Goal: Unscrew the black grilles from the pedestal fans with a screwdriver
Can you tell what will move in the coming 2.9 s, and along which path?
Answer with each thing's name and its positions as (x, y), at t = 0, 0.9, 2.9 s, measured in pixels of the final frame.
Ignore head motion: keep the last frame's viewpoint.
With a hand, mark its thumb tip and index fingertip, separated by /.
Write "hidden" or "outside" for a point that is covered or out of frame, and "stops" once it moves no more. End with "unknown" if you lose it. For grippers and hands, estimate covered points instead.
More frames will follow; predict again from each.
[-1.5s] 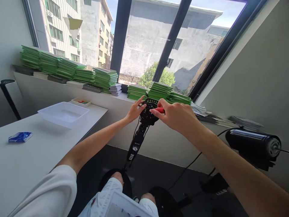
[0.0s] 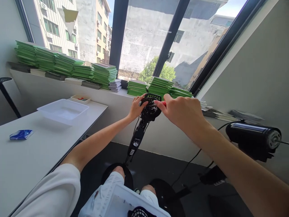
white plastic tray: (135, 204) (135, 204) outside
left hand: (147, 101)/(148, 94) (145, 104)/(145, 97) outside
right hand: (158, 102)/(165, 103) (159, 111)/(161, 104) unknown

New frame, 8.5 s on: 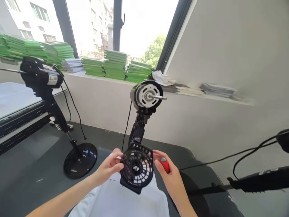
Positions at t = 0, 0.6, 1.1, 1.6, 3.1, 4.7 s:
red-handled screwdriver: (165, 166) (200, 113) (178, 104) (167, 100) (177, 102) (167, 163)
round black plastic grille: (136, 168) (168, 97) (156, 95) (149, 93) (154, 97) (155, 92)
left hand: (125, 164)/(126, 160) (156, 99)/(147, 83) (143, 95)/(140, 90) (140, 92)/(137, 81) (143, 89)/(143, 85) (116, 128)/(118, 119)
right hand: (151, 159)/(149, 154) (182, 105)/(180, 107) (167, 96)/(169, 104) (158, 95)/(159, 89) (165, 94)/(166, 90) (157, 155)/(155, 151)

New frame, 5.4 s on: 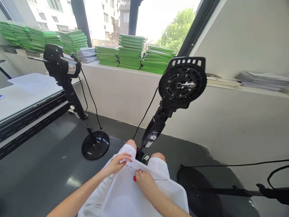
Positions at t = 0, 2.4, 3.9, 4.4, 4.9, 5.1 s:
red-handled screwdriver: hidden hidden hidden outside (267, 72) (265, 72)
round black plastic grille: (183, 83) (184, 91) (183, 90) stops
white plastic tray: (144, 196) (143, 175) stops
left hand: (126, 163)/(132, 164) (178, 84)/(175, 68) (189, 92)/(186, 74) stops

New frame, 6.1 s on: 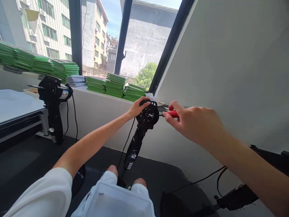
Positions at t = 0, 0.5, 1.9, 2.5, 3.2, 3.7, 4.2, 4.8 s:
right hand: (167, 112)/(173, 112) (166, 111)/(173, 111) (168, 107)/(179, 112) (165, 111)/(172, 108) (168, 110)/(174, 108) (167, 111)/(175, 110) (169, 111)/(178, 114) (168, 111)/(177, 114)

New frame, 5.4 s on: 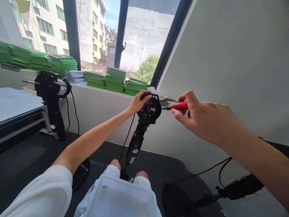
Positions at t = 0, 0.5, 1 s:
red-handled screwdriver: (179, 106) (179, 109) (192, 189)
left hand: (151, 95)/(152, 94) (151, 96)/(152, 94) (118, 163)/(120, 164)
right hand: (173, 109)/(179, 106) (170, 106)/(183, 106) (182, 173)/(186, 178)

